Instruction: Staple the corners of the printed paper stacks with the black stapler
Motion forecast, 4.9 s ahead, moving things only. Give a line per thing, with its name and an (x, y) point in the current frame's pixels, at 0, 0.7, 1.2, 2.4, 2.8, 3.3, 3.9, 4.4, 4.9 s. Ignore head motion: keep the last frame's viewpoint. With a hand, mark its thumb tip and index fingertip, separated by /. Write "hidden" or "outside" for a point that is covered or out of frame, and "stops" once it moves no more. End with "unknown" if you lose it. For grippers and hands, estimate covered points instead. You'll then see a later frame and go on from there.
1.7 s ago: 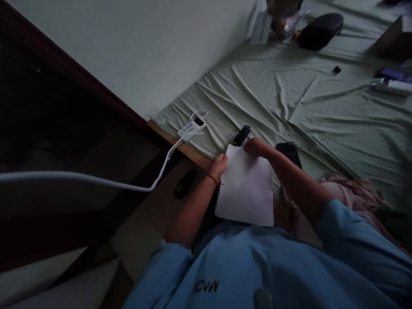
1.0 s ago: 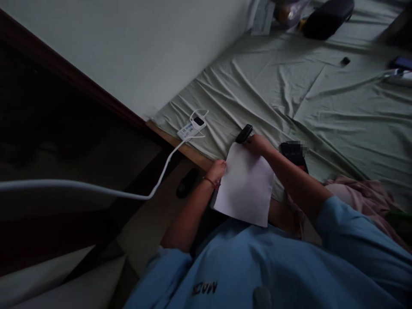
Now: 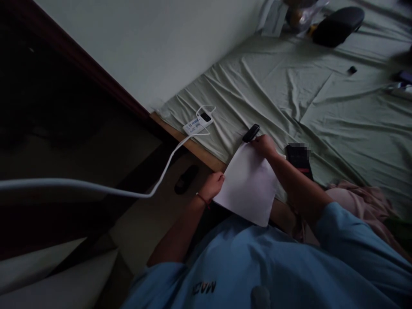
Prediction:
white printed paper stack: (248, 185) (248, 185) (246, 184) (237, 186) (245, 177) (252, 173) (251, 183) (246, 177) (247, 175)
left hand: (225, 176)/(224, 182) (225, 179)/(226, 187) (226, 180)/(224, 191) (215, 193)/(216, 201) (218, 196)/(220, 202) (228, 189)/(230, 187) (236, 184)/(234, 180) (227, 172)/(227, 171) (222, 170)/(228, 169)
right hand: (252, 141)/(254, 144) (252, 141)/(253, 144) (254, 139)/(255, 132) (285, 157)/(285, 153) (265, 178)/(262, 173) (273, 166)/(269, 167) (277, 168)/(269, 166) (272, 170)/(269, 177) (273, 172)/(274, 180)

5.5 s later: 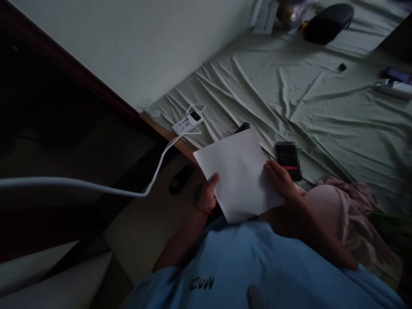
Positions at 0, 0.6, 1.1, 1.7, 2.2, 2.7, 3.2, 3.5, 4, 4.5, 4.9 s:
white printed paper stack: (239, 175) (242, 175) (243, 177) (243, 175) (243, 178) (241, 173) (243, 183) (243, 182) (241, 174) stops
left hand: (218, 174)/(219, 170) (219, 172)/(222, 170) (218, 161)/(221, 167) (218, 158)/(216, 168) (219, 165)/(219, 174) (215, 165)/(218, 168) (220, 175)/(222, 182) (219, 173)/(220, 180) (220, 163)/(218, 171) (221, 162)/(218, 171) (222, 163)/(220, 169)
right hand: (265, 166)/(263, 170) (265, 160)/(264, 164) (265, 164)/(267, 172) (265, 166)/(263, 169) (267, 169)/(265, 174) (266, 169)/(265, 175) (265, 178)/(267, 185) (265, 179)/(267, 186) (264, 176)/(263, 181) (265, 176)/(264, 182) (264, 176)/(267, 184)

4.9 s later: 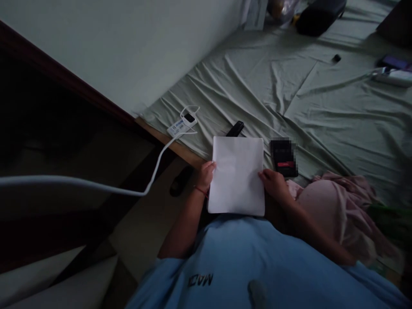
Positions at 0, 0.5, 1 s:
white printed paper stack: (237, 176) (236, 185) (237, 182)
left hand: (217, 163)/(216, 169) (214, 164)/(212, 173) (211, 168)/(211, 177)
right hand: (259, 174)/(263, 181) (259, 180)/(263, 188) (261, 183)/(263, 188)

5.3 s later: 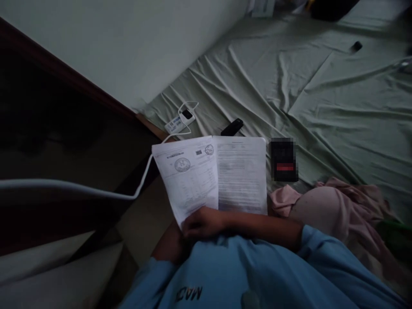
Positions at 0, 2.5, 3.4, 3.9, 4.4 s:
white printed paper stack: (222, 179) (241, 179) (234, 193) (238, 193) (241, 197)
left hand: (198, 225)/(199, 216) (217, 164)/(217, 169) (206, 174)/(208, 175) (213, 177)/(217, 182) (215, 180)/(221, 179)
right hand: (187, 239)/(187, 238) (191, 265)/(191, 270) (252, 178)/(249, 183) (261, 159)/(258, 142) (229, 145)/(231, 149)

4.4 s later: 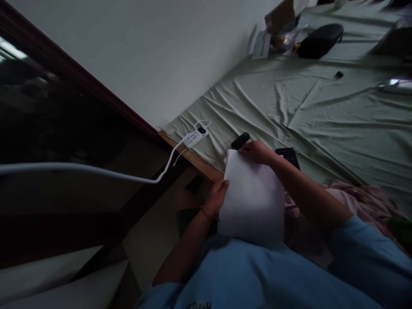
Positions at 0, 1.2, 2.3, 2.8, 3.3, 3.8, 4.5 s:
white printed paper stack: (252, 197) (246, 196) (244, 191) (238, 189) (232, 187) (229, 185) (228, 194)
left hand: (229, 180)/(233, 181) (224, 186)/(226, 192) (219, 192)/(222, 198) (213, 188)/(214, 196) (209, 183)/(208, 190) (206, 182)/(206, 189) (204, 203)/(209, 206)
right hand: (240, 151)/(241, 155) (239, 155)/(241, 160) (237, 151)/(238, 152) (239, 148)/(240, 149) (241, 145)/(234, 139) (240, 150)/(232, 144) (264, 183)/(267, 195)

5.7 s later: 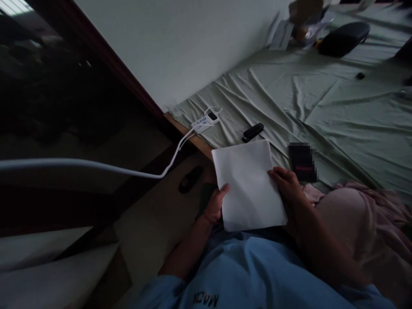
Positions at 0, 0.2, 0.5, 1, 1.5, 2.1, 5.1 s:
left hand: (229, 185)/(233, 184) (232, 185)/(234, 185) (232, 186)/(234, 185) (224, 184)/(233, 187) (225, 176)/(231, 180) (227, 180)/(230, 185) unknown
right hand: (268, 172)/(268, 175) (268, 171)/(268, 175) (269, 170)/(268, 171) (268, 171)/(268, 173) (270, 170)/(270, 172) (269, 170)/(270, 170) (287, 182)/(288, 182)

